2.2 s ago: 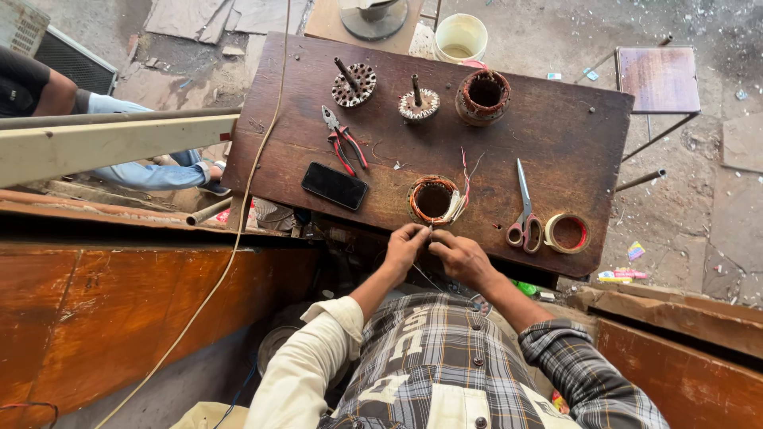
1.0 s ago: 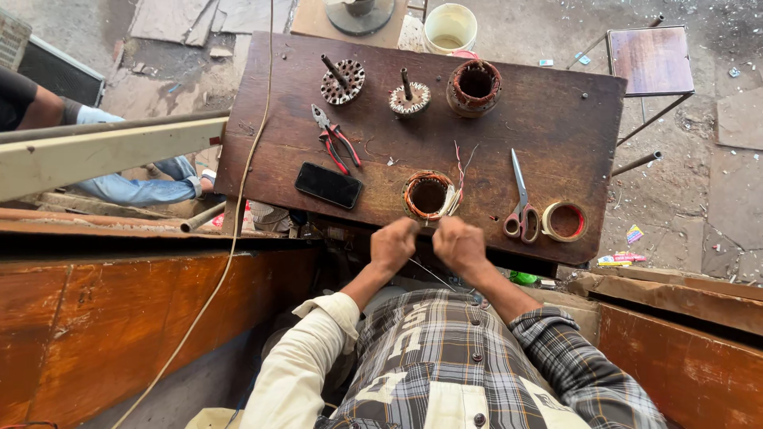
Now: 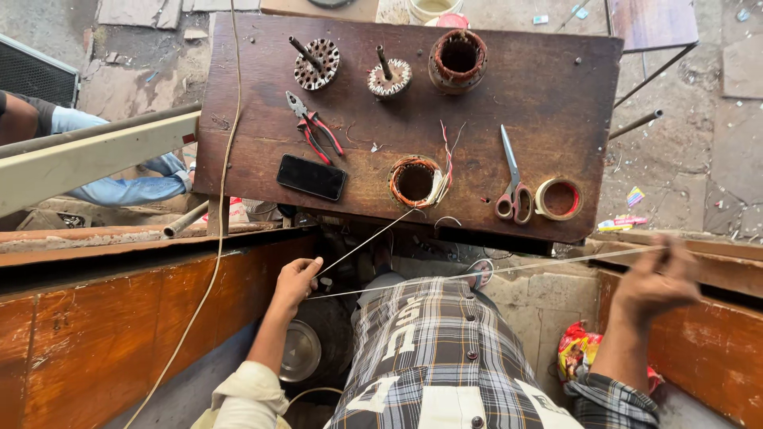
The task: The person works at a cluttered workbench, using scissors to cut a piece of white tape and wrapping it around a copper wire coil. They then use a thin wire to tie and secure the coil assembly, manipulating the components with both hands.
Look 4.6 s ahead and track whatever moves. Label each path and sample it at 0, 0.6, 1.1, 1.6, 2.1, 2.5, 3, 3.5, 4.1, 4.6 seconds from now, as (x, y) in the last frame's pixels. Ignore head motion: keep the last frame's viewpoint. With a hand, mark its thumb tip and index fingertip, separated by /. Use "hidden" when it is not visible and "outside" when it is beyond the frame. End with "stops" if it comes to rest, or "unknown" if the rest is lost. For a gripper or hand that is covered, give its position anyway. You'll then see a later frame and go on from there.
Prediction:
thin white binding thread: (465, 275) (430, 219) (425, 225) (426, 222) (427, 228) (427, 228) (444, 234) (456, 238) (443, 230) (449, 233)
left hand: (319, 259)/(321, 266) (434, 230)/(440, 224) (376, 190)/(382, 191) (393, 182)/(396, 182) (415, 189)/(414, 188) (417, 194)/(418, 196) (434, 223)/(430, 208) (422, 213)/(421, 220) (417, 219)/(408, 217) (412, 228)/(409, 225)
right hand: (658, 241)/(660, 240) (455, 222)/(454, 216) (457, 244)/(456, 242) (457, 237)/(456, 237) (454, 214)/(454, 213) (452, 207)/(452, 207) (429, 249)/(437, 211) (503, 298)/(504, 287) (460, 250)/(471, 234) (476, 265)/(476, 258)

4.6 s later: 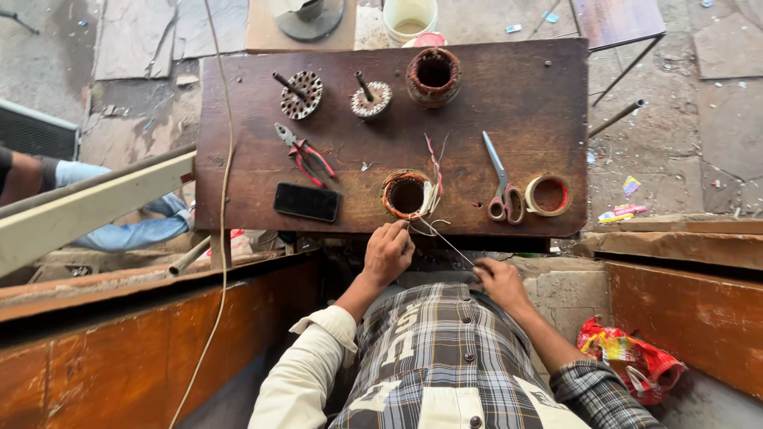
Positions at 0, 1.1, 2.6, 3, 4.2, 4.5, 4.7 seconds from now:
thin white binding thread: (446, 242) (430, 232) (432, 229) (432, 229) (551, 301) (590, 325) (570, 304)
left hand: (409, 241)/(405, 237) (410, 221)/(412, 215) (414, 225)/(418, 217) (412, 227)/(420, 217) (415, 227)/(416, 212) stops
right hand: (477, 270)/(477, 264) (435, 221)/(428, 236) (425, 227)/(431, 244) (427, 228)/(439, 244) unknown

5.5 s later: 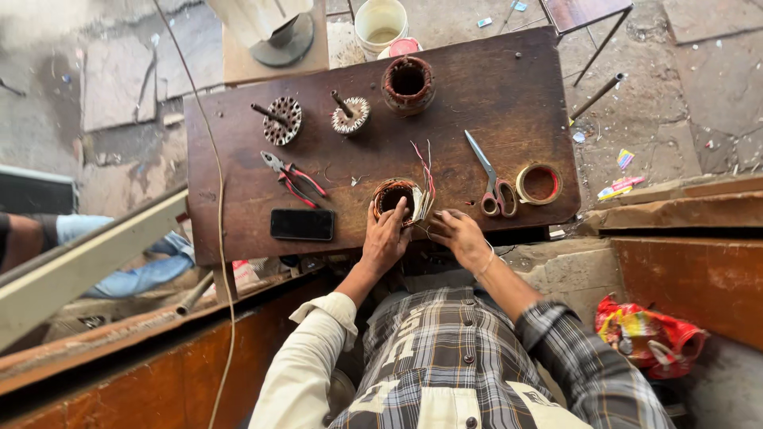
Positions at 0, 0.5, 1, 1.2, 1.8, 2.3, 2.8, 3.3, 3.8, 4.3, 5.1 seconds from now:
thin white binding thread: (486, 257) (482, 234) (489, 235) (489, 236) (486, 236) (489, 241) (478, 237) (472, 237) (451, 238) (464, 235) (489, 251)
left hand: (410, 229)/(403, 197) (411, 227)/(405, 200) (412, 227)/(406, 203) (413, 227)/(407, 204) (414, 227)/(409, 212) (409, 219)/(403, 211) (396, 216)/(388, 192) (404, 225)/(397, 199) (407, 231)/(404, 204) (407, 229)/(410, 205) (406, 229)/(397, 200)
right hand: (447, 213)/(441, 213) (433, 196)/(429, 198) (437, 194)/(431, 196) (439, 194)/(434, 197) (435, 193)/(428, 196) (445, 207)/(444, 205) (437, 232)/(437, 232) (433, 229)/(434, 228) (415, 223)/(417, 215) (417, 221)/(418, 218) (447, 243)/(447, 246)

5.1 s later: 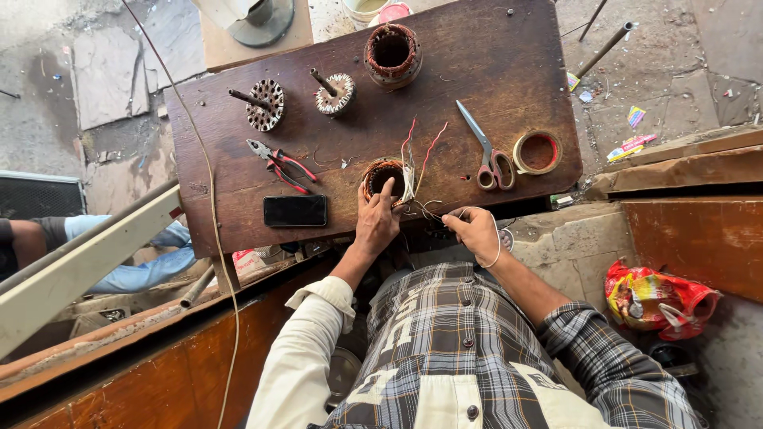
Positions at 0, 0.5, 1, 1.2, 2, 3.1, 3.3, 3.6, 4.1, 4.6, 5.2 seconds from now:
thin white binding thread: (489, 223) (480, 224) (450, 214) (436, 208) (443, 209) (427, 205) (446, 198) (428, 211) stops
left hand: (402, 207)/(390, 177) (403, 208)/(392, 176) (406, 207)/(391, 176) (406, 206)/(392, 175) (409, 205)/(391, 174) (406, 205)/(395, 177) (408, 205)/(397, 178) (408, 205)/(398, 178) (409, 201)/(405, 192) (411, 199)/(407, 193) (415, 200)/(414, 190)
right hand: (445, 218)/(445, 221) (431, 205)/(435, 212) (411, 206)/(414, 189) (409, 191)/(410, 178) (426, 193)/(424, 184) (432, 205)/(437, 196) (470, 200)/(473, 196) (454, 203)/(463, 187) (423, 177)/(425, 177) (420, 172)/(424, 169) (428, 184)/(427, 179)

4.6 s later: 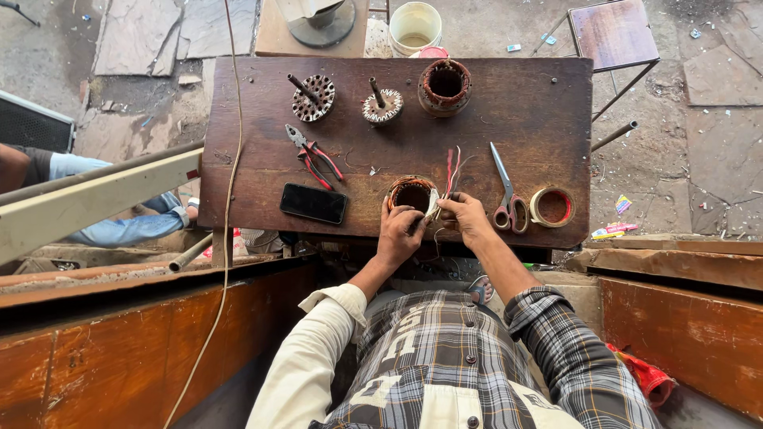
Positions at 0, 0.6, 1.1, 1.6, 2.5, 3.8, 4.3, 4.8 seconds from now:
right hand: (438, 200)/(442, 198) (443, 213)/(442, 208) (443, 217)/(440, 213) (444, 212)/(442, 209) (438, 208)/(439, 205) (437, 208)/(440, 210) stops

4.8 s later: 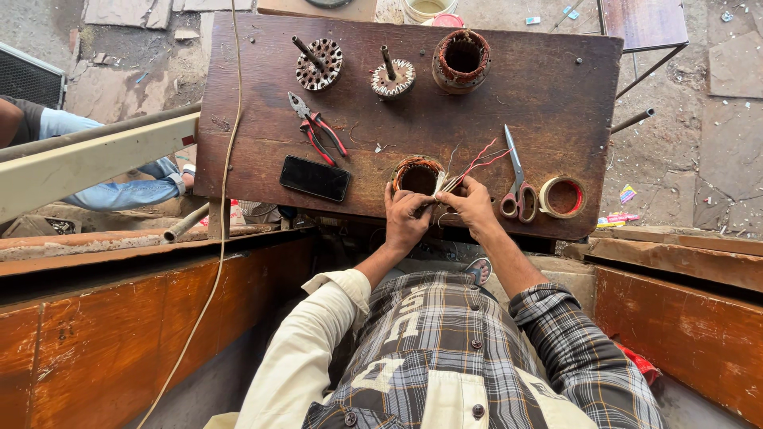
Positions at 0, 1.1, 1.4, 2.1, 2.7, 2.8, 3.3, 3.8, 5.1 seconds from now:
thin white binding thread: (440, 219) (440, 213) (440, 215) (449, 214) (437, 224) (437, 222) (432, 212) (429, 215) (522, 239)
left hand: (432, 207)/(432, 201) (432, 208)/(429, 206) (432, 207)/(429, 205) (429, 208)/(424, 207) (422, 217)/(420, 206) (420, 216)/(420, 208) (423, 216)/(421, 212) (421, 216)/(420, 214) (422, 213)/(419, 201)
right hand: (439, 194)/(444, 186) (464, 209)/(453, 226) (449, 206)/(446, 220) (467, 185)/(461, 198) (443, 201)/(442, 209) (441, 199)/(441, 205) (435, 204)/(439, 214) (429, 218)/(436, 221) (625, 271)/(624, 277)

